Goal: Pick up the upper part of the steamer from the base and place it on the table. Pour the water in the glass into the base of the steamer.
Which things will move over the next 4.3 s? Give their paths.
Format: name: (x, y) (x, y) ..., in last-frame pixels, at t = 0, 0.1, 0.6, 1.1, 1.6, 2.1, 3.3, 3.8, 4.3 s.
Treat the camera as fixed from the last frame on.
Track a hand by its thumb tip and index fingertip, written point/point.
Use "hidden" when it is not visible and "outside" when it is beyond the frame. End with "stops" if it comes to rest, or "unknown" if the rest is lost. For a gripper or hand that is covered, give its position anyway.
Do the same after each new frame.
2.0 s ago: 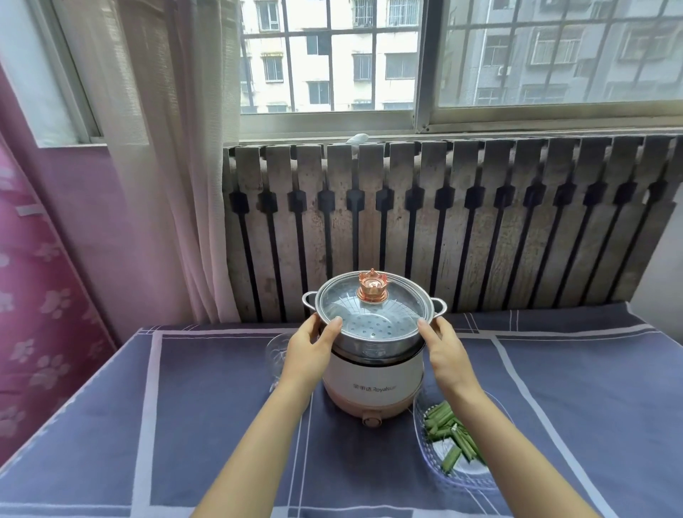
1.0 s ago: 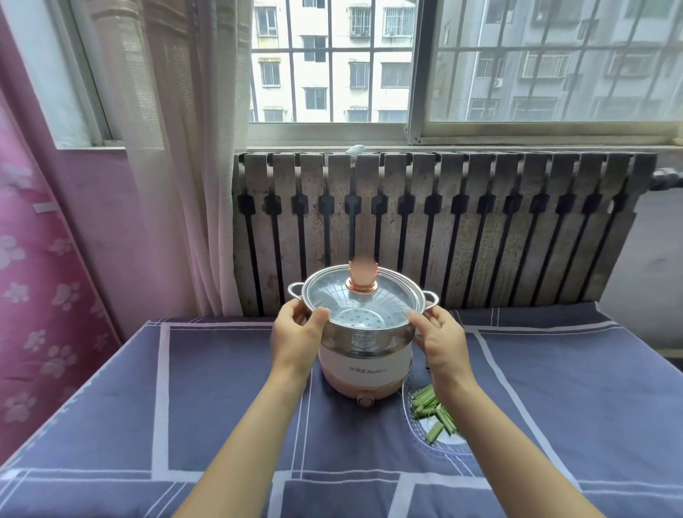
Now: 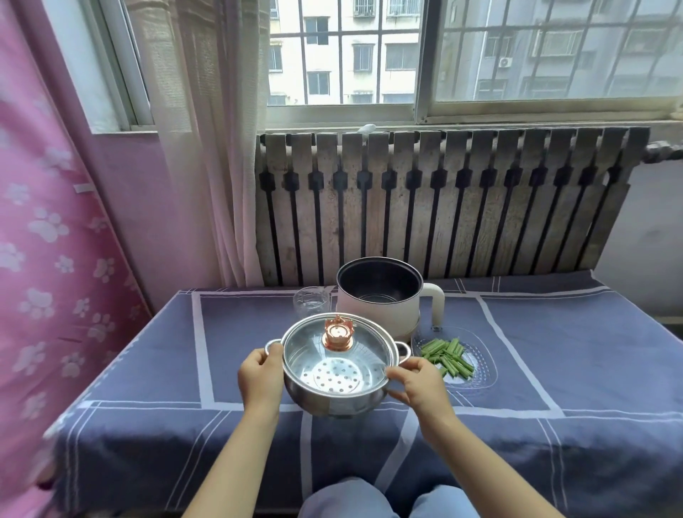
stainless steel steamer basket: (337, 365) (337, 373) (339, 385) stops
glass lid with copper crown knob: (338, 350) (338, 358) (338, 371) stops
clear glass mug: (311, 303) (311, 303) (311, 303) (311, 303) (311, 303) (311, 303) (307, 294) (329, 243) (367, 265)
left hand: (279, 346)/(282, 362) (278, 354)/(281, 372) (283, 368)/(286, 384) (284, 364)/(287, 374) (300, 322)/(288, 320) (307, 314)/(308, 332) (296, 298)/(298, 312) (315, 242)/(320, 262) (351, 258)/(353, 277)
right hand: (385, 373)/(392, 369) (383, 383)/(390, 378) (382, 397)/(392, 385) (377, 391)/(393, 379) (399, 341)/(403, 336) (434, 311)/(433, 282) (426, 290)/(422, 298) (425, 288)/(421, 295) (425, 287)/(419, 293)

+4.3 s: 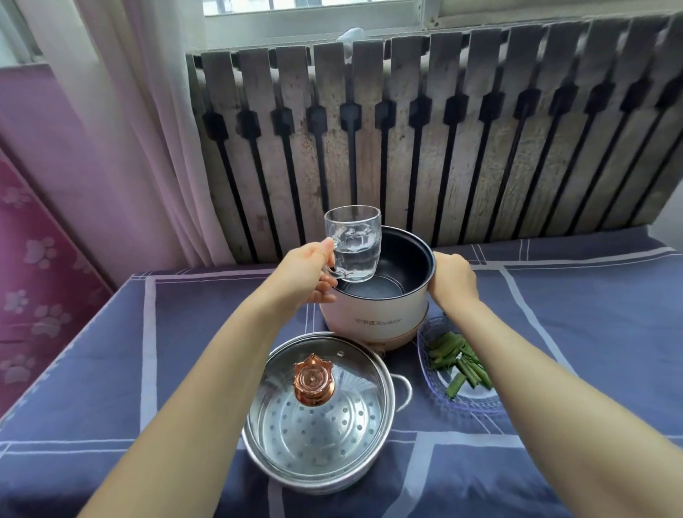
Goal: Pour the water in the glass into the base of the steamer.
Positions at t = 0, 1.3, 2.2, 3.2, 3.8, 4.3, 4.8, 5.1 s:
clear glass mug: (354, 244) (376, 269) (372, 255) (373, 245) (361, 234) (368, 240) (307, 189) (271, 250)
left hand: (332, 236)/(335, 264) (358, 260)/(342, 270) (349, 269)/(333, 275) (338, 278)/(321, 276) (347, 239)/(333, 240) (337, 236)/(335, 263) (271, 193)/(281, 225) (249, 253)/(255, 279)

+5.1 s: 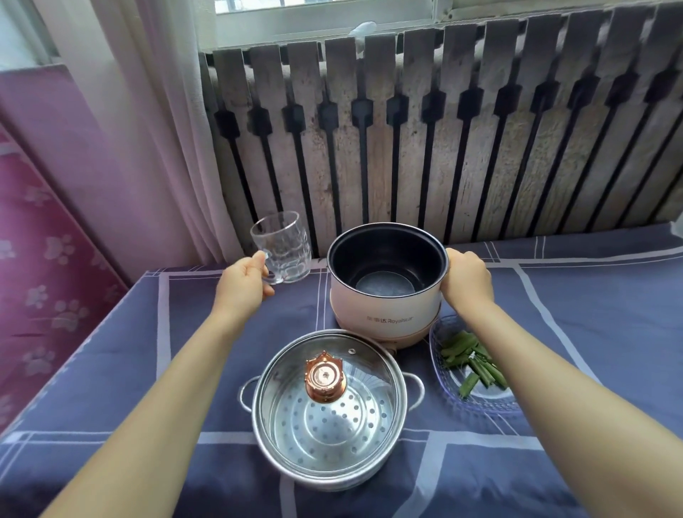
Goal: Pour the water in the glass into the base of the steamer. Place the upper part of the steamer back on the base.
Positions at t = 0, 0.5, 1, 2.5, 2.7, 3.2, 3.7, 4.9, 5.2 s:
stainless steel steamer basket: (330, 410) (330, 410) (330, 410) (331, 407) (330, 411) (324, 411) (354, 326) (389, 244) (389, 246)
glass lid with copper crown knob: (329, 399) (329, 399) (329, 399) (329, 391) (329, 395) (322, 395) (353, 304) (388, 226) (389, 229)
clear glass mug: (283, 248) (298, 286) stops
left hand: (260, 250)/(266, 277) (277, 290)/(282, 312) (285, 298)/(290, 318) (232, 397)/(268, 403) (238, 400)/(271, 419) (231, 398)/(268, 418) (246, 306)/(291, 303) (331, 235)/(342, 241) (330, 238)/(341, 241)
right hand: (449, 266)/(448, 272) (447, 265)/(446, 273) (450, 289)/(446, 262) (415, 374)/(402, 386) (415, 379)/(400, 384) (428, 370)/(411, 374) (472, 288)/(441, 296) (469, 222)/(441, 229) (469, 226)/(441, 230)

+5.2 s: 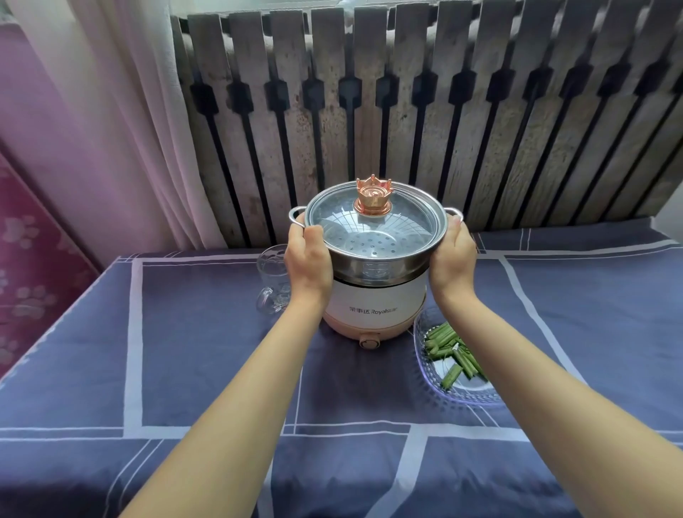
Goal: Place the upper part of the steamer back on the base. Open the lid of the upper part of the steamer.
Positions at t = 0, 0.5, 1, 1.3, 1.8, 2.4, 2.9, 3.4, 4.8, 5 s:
glass lid with copper crown knob: (375, 216) (373, 217) (372, 218) (372, 218) (373, 217) (373, 217) (372, 217) (377, 198) (278, 393) (285, 385)
left hand: (313, 224)/(325, 227) (311, 225)/(321, 226) (313, 225)/(326, 232) (316, 227)/(326, 238) (321, 225)/(301, 213) (391, 197)/(359, 173) (393, 197)/(362, 197) (393, 170)/(364, 171) (289, 386)/(288, 356) (295, 382)/(290, 348)
right hand: (457, 215)/(429, 219) (452, 216)/(425, 224) (453, 219)/(425, 231) (452, 220)/(427, 239) (450, 226)/(414, 233) (440, 241)/(422, 252) (439, 241)/(422, 249) (438, 242)/(424, 249) (438, 236)/(430, 241) (438, 235)/(430, 241)

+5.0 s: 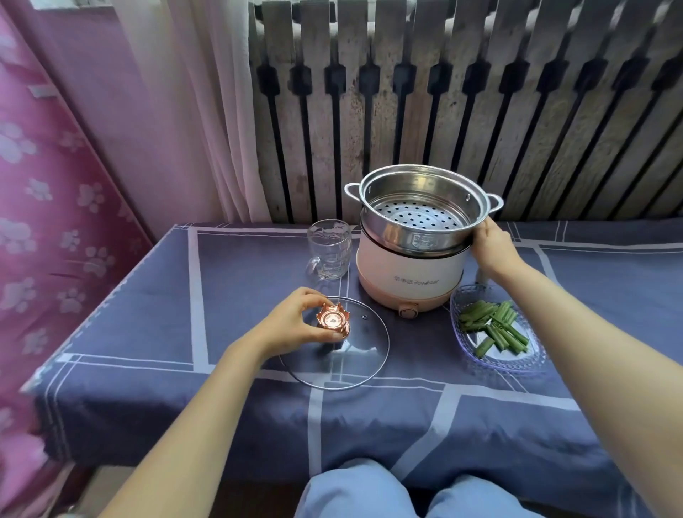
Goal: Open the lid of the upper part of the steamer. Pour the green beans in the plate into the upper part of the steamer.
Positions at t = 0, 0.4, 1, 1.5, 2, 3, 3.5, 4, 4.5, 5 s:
clear plastic plate of green beans: (497, 329) (497, 329) (497, 329) (497, 329) (497, 329) (564, 247) (517, 201) (458, 188) (428, 194) (427, 204)
left hand: (342, 339)/(337, 310) (349, 337)/(344, 311) (355, 333)/(346, 306) (427, 348)/(420, 299) (463, 361)/(445, 316) (437, 334)/(420, 305) (366, 219)/(345, 219) (375, 200)/(370, 205) (378, 201)/(377, 211) (379, 203)/(378, 211)
right hand: (481, 217)/(470, 224) (482, 218)/(470, 225) (483, 232)/(469, 249) (524, 260)/(521, 251) (548, 321)/(555, 316) (624, 265)/(613, 264) (574, 220)/(562, 222) (519, 196)/(505, 202) (488, 188)/(477, 203) (485, 191)/(475, 201)

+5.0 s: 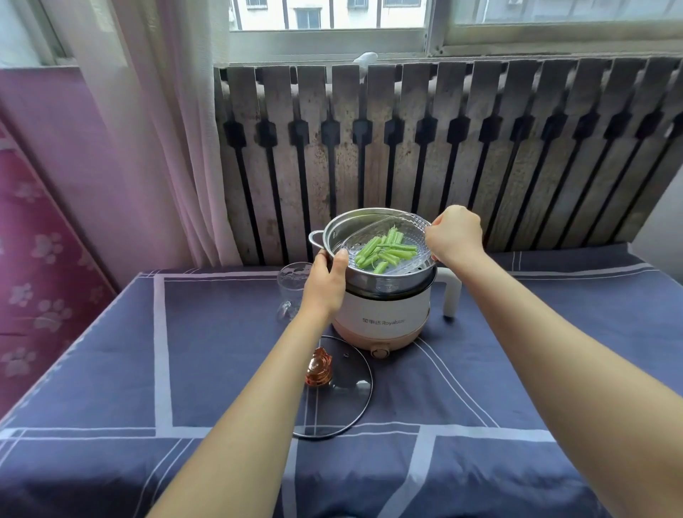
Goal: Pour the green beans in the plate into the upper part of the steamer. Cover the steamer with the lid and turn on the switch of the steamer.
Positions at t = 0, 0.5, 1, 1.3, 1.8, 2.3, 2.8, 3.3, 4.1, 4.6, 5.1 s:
left hand: (344, 248)/(344, 254) (345, 258)/(340, 255) (340, 254)/(343, 255) (334, 253)/(340, 263) (329, 244)/(338, 260) (330, 245)/(339, 259) (330, 247)/(338, 260) (333, 248)/(338, 261) (321, 241)/(333, 253) (329, 371)/(314, 345) (327, 374)/(305, 347)
right hand: (441, 233)/(433, 242) (435, 232)/(435, 235) (435, 235)/(434, 238) (436, 231)/(436, 234) (433, 239)/(428, 240) (431, 241)/(424, 243) (433, 247)/(424, 251) (424, 232)/(429, 222) (459, 227)/(441, 226) (457, 237)/(437, 235) (448, 250)/(424, 246)

